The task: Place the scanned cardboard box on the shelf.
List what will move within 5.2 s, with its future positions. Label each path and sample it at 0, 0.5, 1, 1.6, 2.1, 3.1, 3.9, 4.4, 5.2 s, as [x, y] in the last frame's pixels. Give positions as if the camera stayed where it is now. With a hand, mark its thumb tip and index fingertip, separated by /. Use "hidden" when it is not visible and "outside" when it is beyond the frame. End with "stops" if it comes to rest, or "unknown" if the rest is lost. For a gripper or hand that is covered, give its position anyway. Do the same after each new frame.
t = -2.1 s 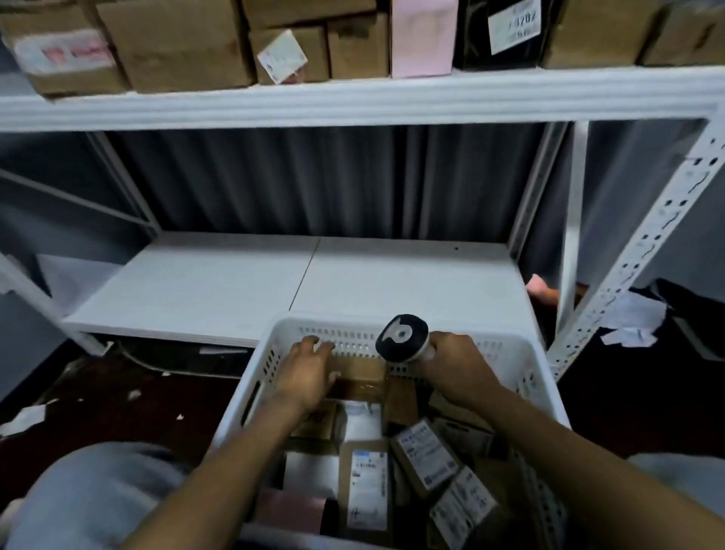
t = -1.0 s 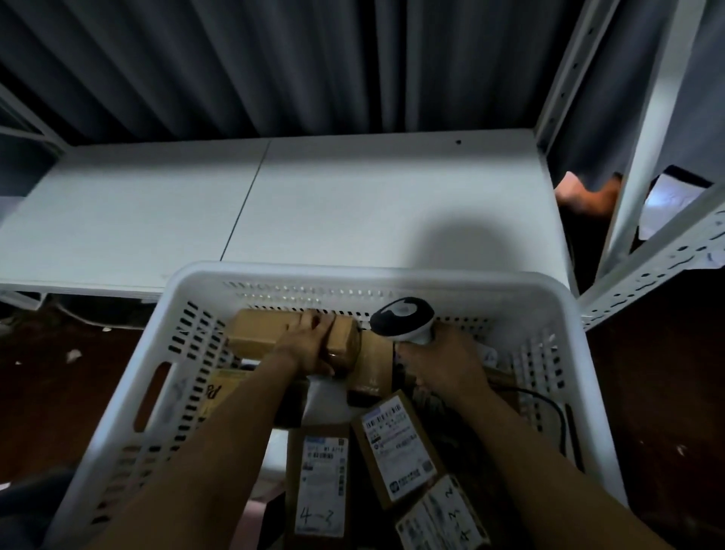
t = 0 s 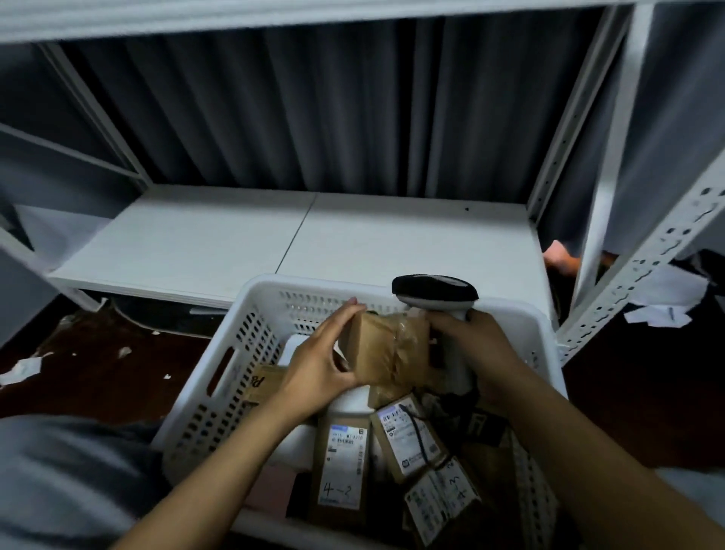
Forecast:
handheld barcode scanner: [439, 306] [426, 357] [409, 346] [412, 337] [411, 334] [56, 48] outside outside outside
long narrow taped cardboard box: [387, 349] [371, 374] [341, 349] [309, 359] [319, 360] outside outside outside outside
left hand: [374, 375]/[369, 304] [372, 401]/[361, 356] [332, 400]/[318, 345] [286, 402]/[281, 350] [295, 401]/[292, 351] outside outside outside outside
right hand: [420, 315]/[418, 316] [402, 373]/[404, 359] [401, 371]/[406, 370] [413, 363]/[428, 366] [413, 361]/[428, 360] [48, 101]/[57, 122] outside outside outside

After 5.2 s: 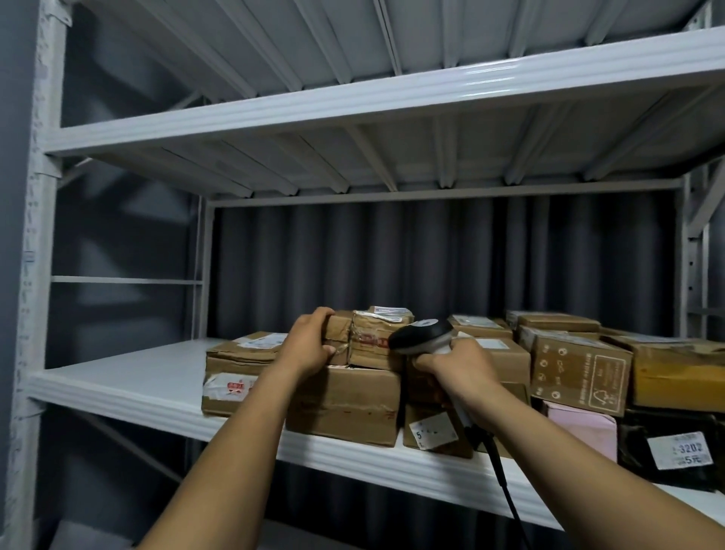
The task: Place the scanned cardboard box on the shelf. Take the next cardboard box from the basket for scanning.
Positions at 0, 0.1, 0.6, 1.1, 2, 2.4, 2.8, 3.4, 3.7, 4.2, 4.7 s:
handheld barcode scanner: [427, 342] [426, 342] [456, 363] outside outside outside outside outside outside outside outside
left hand: [333, 346]/[334, 312] [333, 346]/[334, 311] [345, 371]/[343, 321] outside outside outside outside unknown
right hand: [414, 358]/[423, 363] [412, 357]/[424, 362] [447, 390]/[456, 393] outside outside outside outside outside outside outside outside

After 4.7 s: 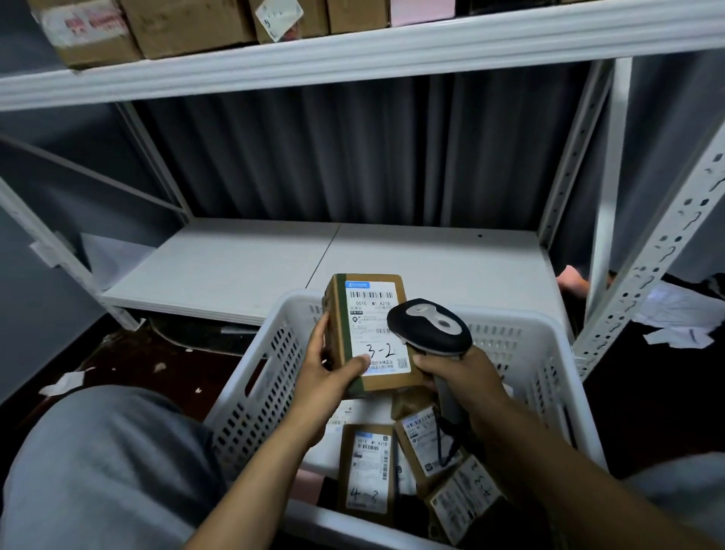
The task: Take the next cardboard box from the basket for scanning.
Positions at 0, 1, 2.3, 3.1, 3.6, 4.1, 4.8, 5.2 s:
handheld barcode scanner: [433, 336] [450, 319] outside outside outside outside outside outside
cardboard box with green stripe, marked 3-2: [369, 333] [340, 357] outside outside outside outside outside outside
left hand: [365, 362]/[331, 309] [347, 393]/[300, 332] outside outside outside outside outside outside
right hand: [414, 360]/[417, 342] [433, 332]/[445, 353] [65, 31]/[87, 37] outside outside outside outside outside

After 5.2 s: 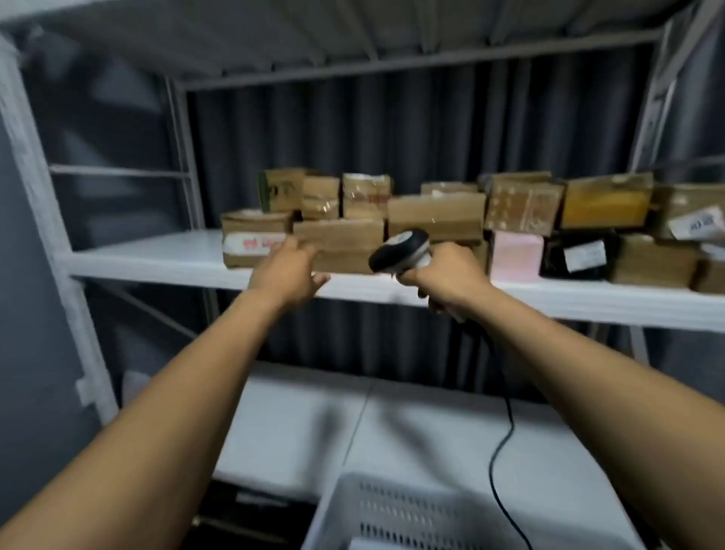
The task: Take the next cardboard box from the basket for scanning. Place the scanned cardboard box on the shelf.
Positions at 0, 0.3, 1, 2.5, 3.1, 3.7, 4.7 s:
handheld barcode scanner: [403, 255] [473, 426] outside outside outside outside [528, 545]
left hand: [328, 275]/[319, 247] [379, 415]/[369, 385] outside outside/[429, 545] outside outside outside/[390, 546]
right hand: [402, 279]/[416, 290] [479, 454]/[492, 456] outside outside outside outside outside

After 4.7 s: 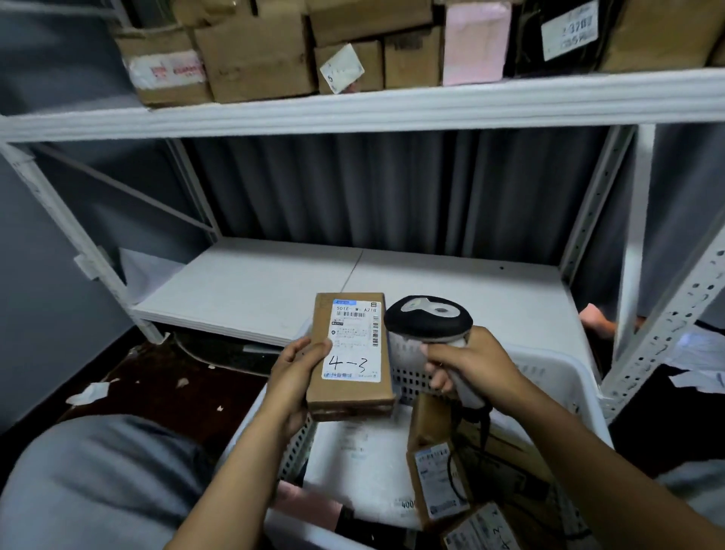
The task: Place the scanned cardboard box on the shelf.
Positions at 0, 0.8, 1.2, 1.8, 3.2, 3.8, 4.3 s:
handheld barcode scanner: [432, 327] [187, 35] outside outside outside [340, 126] [420, 315]
cardboard box with white label, marked 4-3: [351, 353] [150, 112] [76, 0] outside outside outside outside
left hand: [330, 346]/[321, 340] [142, 133]/[96, 55] [65, 16]/outside outside outside [267, 166]/[267, 127] [350, 350]/[352, 321]
right hand: [421, 349]/[421, 347] [170, 67]/[169, 49] outside outside outside [346, 158]/[356, 171] [425, 337]/[433, 337]

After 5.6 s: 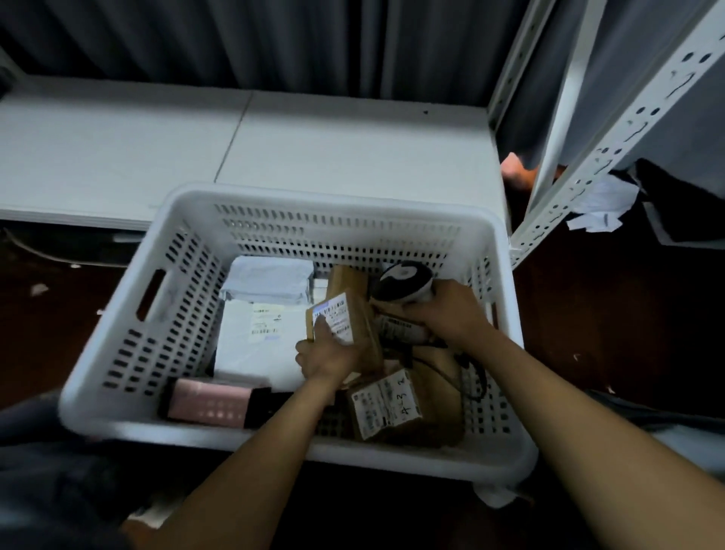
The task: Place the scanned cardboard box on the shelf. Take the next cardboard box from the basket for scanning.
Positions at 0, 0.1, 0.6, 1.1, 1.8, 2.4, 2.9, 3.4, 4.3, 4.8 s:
handheld barcode scanner: [404, 285] [400, 279] [440, 217] [429, 204] [461, 200] [535, 186] hidden hidden hidden hidden
cardboard box with white label and small side sticker: [343, 333] [340, 325] [322, 290] [292, 289] [281, 301] [350, 254] hidden hidden hidden hidden
left hand: [365, 333]/[320, 314] [365, 332]/[317, 305] [329, 300]/[284, 240] [293, 293]/[203, 215] [291, 302]/[221, 234] [288, 235]/[253, 195] unknown
right hand: [399, 303]/[408, 305] [395, 300]/[408, 309] [407, 232]/[394, 234] [403, 220]/[404, 241] [438, 222]/[444, 243] [496, 211]/[494, 228] unknown

